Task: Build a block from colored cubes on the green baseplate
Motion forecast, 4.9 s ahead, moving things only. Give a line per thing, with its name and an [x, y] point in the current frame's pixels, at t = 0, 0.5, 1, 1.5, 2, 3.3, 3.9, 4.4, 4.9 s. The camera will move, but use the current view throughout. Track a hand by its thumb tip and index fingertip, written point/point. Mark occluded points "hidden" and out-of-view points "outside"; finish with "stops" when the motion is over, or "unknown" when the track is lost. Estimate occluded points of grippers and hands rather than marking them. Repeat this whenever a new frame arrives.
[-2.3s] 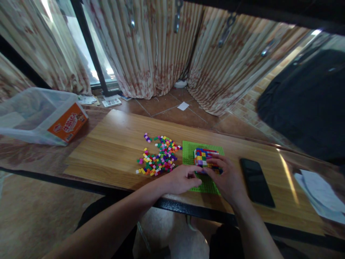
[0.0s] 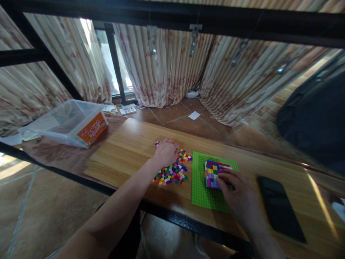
small light green cube: hidden hidden hidden [203, 172] [208, 178] [211, 179] stops
left hand: [176, 152]/[178, 151] [174, 152]/[176, 151] [181, 156]/[186, 157] [201, 174]/[207, 168] [202, 180]/[207, 181] [204, 186]/[208, 185] [158, 162]/[162, 162] [159, 157]/[164, 157] [167, 159]/[168, 161]
right hand: [218, 179]/[218, 177] [218, 179]/[217, 177] [210, 175]/[208, 172] [205, 176]/[201, 173] [217, 180]/[215, 178] [216, 178]/[213, 176] [216, 176]/[216, 176] stops

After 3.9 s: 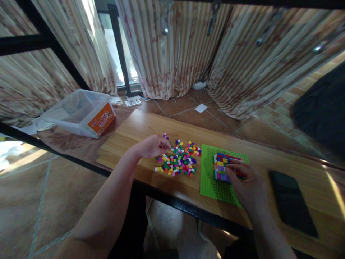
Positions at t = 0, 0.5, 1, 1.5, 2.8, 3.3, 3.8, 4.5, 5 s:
left hand: [167, 152]/[171, 153] [168, 148]/[173, 148] [175, 150]/[177, 152] [174, 139]/[178, 141] [180, 156]/[180, 154] [180, 152]/[179, 149] [182, 151]/[183, 149] [179, 158]/[184, 159] [187, 156]/[188, 160]

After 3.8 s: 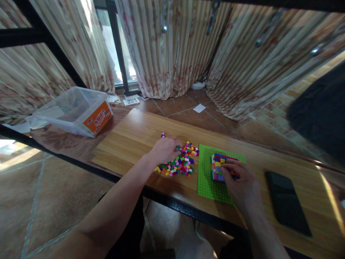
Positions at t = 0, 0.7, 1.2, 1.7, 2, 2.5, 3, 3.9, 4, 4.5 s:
small lime green cube: hidden hidden hidden [202, 160] [199, 160] [193, 155] [216, 168] [218, 175] stops
left hand: [180, 152]/[181, 149] [176, 158]/[181, 159] [185, 157]/[185, 160] [198, 163]/[201, 165] [195, 160]/[197, 164] [192, 156]/[196, 153] [213, 169]/[218, 161] [214, 187]/[222, 182] stops
right hand: [223, 168]/[221, 168] [222, 168]/[221, 168] [224, 166]/[222, 166] [204, 164]/[200, 161] [202, 163]/[199, 163] [198, 164]/[193, 164] [219, 173]/[217, 166] [221, 180]/[222, 174] [222, 178]/[222, 172] [222, 173]/[223, 174]

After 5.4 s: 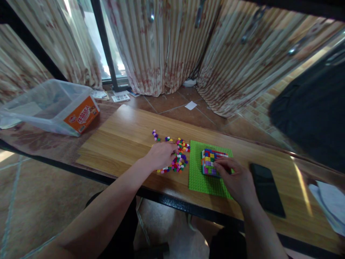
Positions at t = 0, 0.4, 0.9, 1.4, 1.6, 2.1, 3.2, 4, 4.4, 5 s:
left hand: [174, 155]/[176, 156] [173, 154]/[175, 156] [176, 151]/[180, 151] [199, 169]/[203, 162] [200, 169]/[202, 163] [202, 167]/[204, 163] [203, 173]/[206, 171] [203, 177]/[206, 178] [204, 178]/[207, 178] [204, 182]/[207, 181]
right hand: [216, 164]/[213, 165] [217, 163]/[215, 163] [218, 162]/[215, 162] [197, 172]/[196, 165] [198, 172]/[196, 165] [202, 170]/[200, 162] [206, 172]/[204, 168] [207, 173]/[204, 168] [207, 173]/[205, 168] [207, 172]/[207, 172]

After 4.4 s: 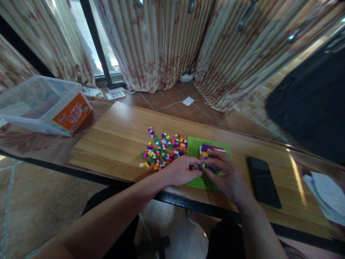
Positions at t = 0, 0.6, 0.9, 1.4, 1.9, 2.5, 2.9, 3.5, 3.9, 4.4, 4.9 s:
left hand: [202, 174]/[205, 174] [201, 178]/[205, 177] [201, 177]/[203, 177] [201, 178]/[204, 177] [198, 176]/[204, 175] [196, 173]/[198, 169] [199, 171]/[197, 172] [202, 169]/[205, 172] [204, 168]/[204, 171] [205, 166]/[206, 169] [208, 165]/[206, 167]
right hand: [205, 168]/[203, 163] [205, 167]/[204, 167] [205, 167]/[204, 168] [206, 167]/[204, 168] [208, 168]/[206, 166] [215, 156]/[212, 152] [216, 156]/[213, 153] [214, 157]/[210, 154] stops

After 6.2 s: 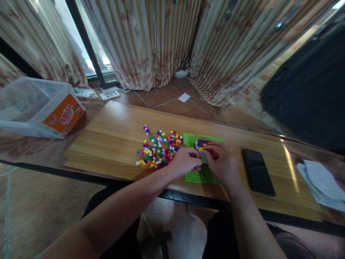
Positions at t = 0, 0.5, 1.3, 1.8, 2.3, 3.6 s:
green baseplate with multicolored cube block: [206, 158] [206, 158] [206, 158] [206, 158] [216, 168] [213, 170]
left hand: [200, 164]/[201, 161] [201, 163]/[201, 160] [202, 159]/[202, 159] [202, 165]/[200, 162] [204, 166]/[201, 165] [195, 156]/[203, 150]
right hand: [205, 151]/[203, 149] [205, 151]/[202, 148] [204, 150]/[202, 148] [211, 145]/[210, 138] [219, 148]/[218, 150] [223, 154]/[223, 159]

